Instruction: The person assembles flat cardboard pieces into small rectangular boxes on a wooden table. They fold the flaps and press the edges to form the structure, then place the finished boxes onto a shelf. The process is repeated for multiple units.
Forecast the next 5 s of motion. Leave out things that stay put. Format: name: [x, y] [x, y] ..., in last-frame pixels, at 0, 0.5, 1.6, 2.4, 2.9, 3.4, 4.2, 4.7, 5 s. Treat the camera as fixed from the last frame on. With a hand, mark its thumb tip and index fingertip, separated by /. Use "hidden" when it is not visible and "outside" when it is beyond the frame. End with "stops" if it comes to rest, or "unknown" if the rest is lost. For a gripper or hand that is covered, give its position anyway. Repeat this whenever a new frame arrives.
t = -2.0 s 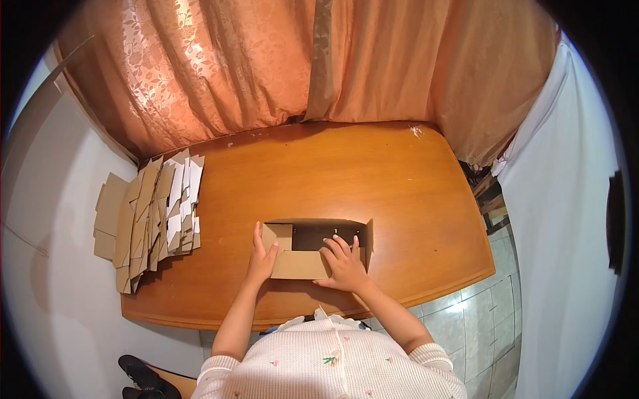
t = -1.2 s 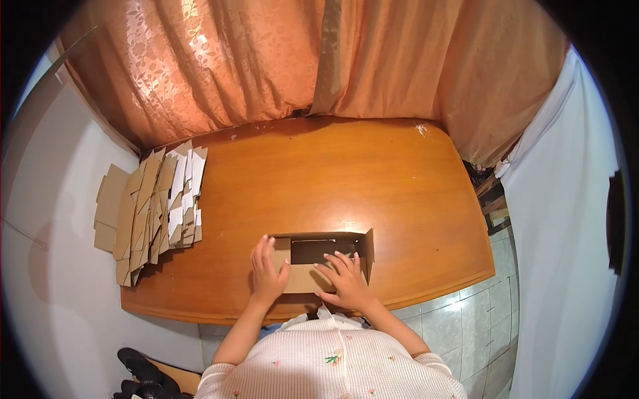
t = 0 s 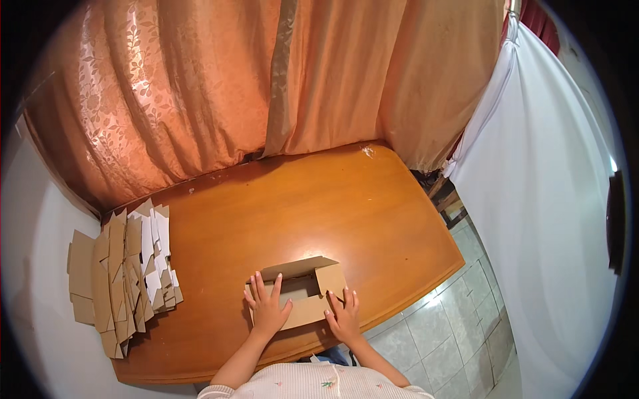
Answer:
left hand: [289, 302]/[278, 276] [306, 309]/[293, 294] [305, 309]/[293, 295] unknown
right hand: [326, 312]/[330, 293] [323, 304]/[326, 285] [321, 285]/[344, 266] [321, 285]/[339, 248] [324, 290]/[322, 241] [323, 277]/[324, 258] [318, 283]/[325, 269] [313, 288]/[323, 262] [314, 289]/[324, 262]

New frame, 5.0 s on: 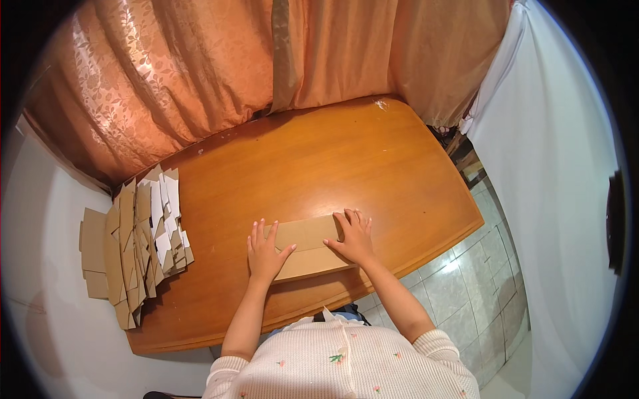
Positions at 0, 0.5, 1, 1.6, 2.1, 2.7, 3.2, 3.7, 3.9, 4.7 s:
brown cardboard shoe box: [310, 248] [309, 249] [309, 248] [319, 208] [319, 234] [320, 247] [322, 255] [319, 248] [320, 245] [322, 240]
left hand: [294, 247]/[275, 223] [292, 246]/[273, 221] [267, 234]/[251, 229] [281, 227]/[262, 210] [280, 272]/[262, 251] [273, 281]/[253, 260] [275, 269]/[256, 249] [284, 264]/[260, 241] [285, 265]/[268, 241] [287, 269]/[271, 248]
right hand: [327, 242]/[338, 214] [328, 241]/[337, 215] [349, 220]/[357, 216] [378, 209]/[374, 221] [374, 250]/[375, 241] [376, 268]/[377, 256] [366, 262]/[383, 243] [364, 225]/[386, 209] [354, 227]/[368, 207] [307, 282]/[287, 270]

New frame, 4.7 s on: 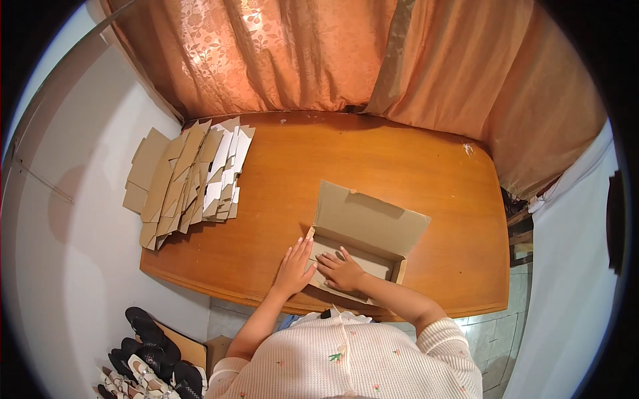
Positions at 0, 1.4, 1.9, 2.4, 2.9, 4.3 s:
left hand: [315, 264]/[311, 239] [308, 263]/[308, 240] [312, 265]/[309, 240] [347, 286]/[362, 269] [361, 292]/[377, 277] [364, 280]/[371, 261]
right hand: [327, 283]/[315, 263] [326, 281]/[316, 264] [344, 275]/[340, 260] [395, 294]/[404, 280] [389, 299]/[401, 284] [387, 297]/[404, 284]

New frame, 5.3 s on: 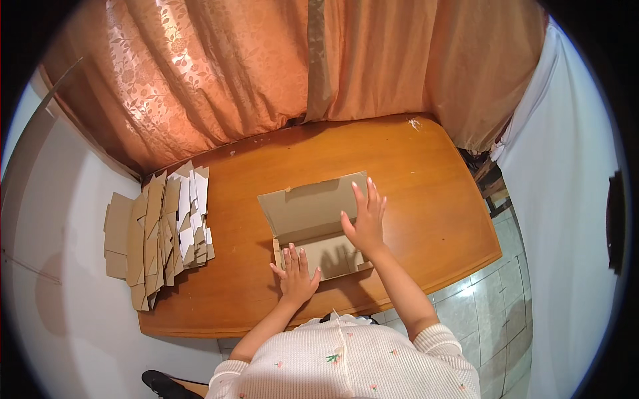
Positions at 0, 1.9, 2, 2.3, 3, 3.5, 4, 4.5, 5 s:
left hand: [317, 269]/[300, 248] [298, 280]/[279, 264] [299, 281]/[281, 265] [299, 281]/[290, 267] [302, 276]/[295, 261] [325, 266]/[322, 250] [326, 267]/[324, 250] [327, 267]/[325, 251] [312, 255]/[303, 236]
right hand: [345, 213]/[355, 184] [349, 268]/[367, 240] [351, 269]/[369, 244] [356, 272]/[365, 253] [356, 265]/[367, 244] [367, 251]/[372, 236] [353, 243]/[366, 220] [352, 242]/[364, 209] [359, 256]/[362, 245]

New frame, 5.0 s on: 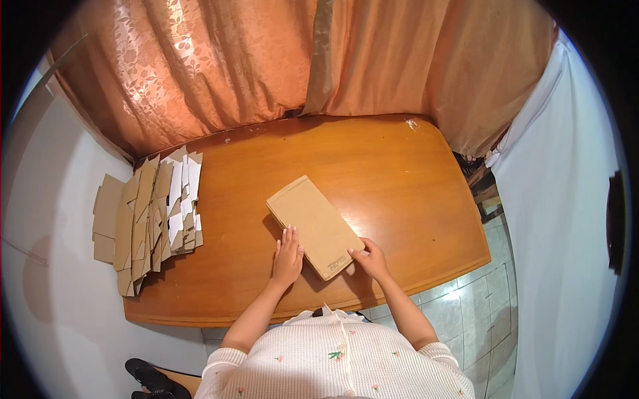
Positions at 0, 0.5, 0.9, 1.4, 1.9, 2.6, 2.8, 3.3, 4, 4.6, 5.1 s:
brown cardboard shoe box: [315, 227] [315, 230] [317, 227] [321, 225] [318, 244] outside hidden hidden hidden hidden hidden
left hand: [302, 247]/[295, 228] [309, 260]/[290, 240] [306, 255]/[291, 234] [309, 253]/[297, 238] [308, 278]/[291, 258] outside outside unknown
right hand: [349, 251]/[354, 240] [344, 263]/[349, 244] [342, 267]/[349, 246] [344, 262]/[350, 247] [345, 289]/[351, 265] outside outside unknown

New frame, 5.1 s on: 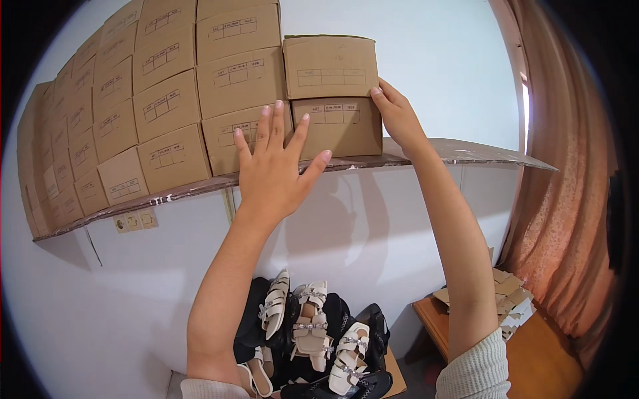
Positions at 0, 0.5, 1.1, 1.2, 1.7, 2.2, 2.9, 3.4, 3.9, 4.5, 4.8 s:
flat brown cardboard box blank: [484, 281] [484, 281] [484, 281] [484, 281] [484, 281] [484, 281] [484, 281] [484, 281] [477, 280] [492, 259] [520, 262]
right hand: [372, 86]/[366, 77] [370, 90]/[364, 83] [357, 115]/[388, 98] [355, 121]/[386, 98] [393, 217]/[405, 169] [439, 368]/[449, 354] [502, 383]/[508, 374] [504, 362]/[508, 354] [496, 341]/[500, 335] [500, 348]/[504, 342] [508, 364]/[513, 358]

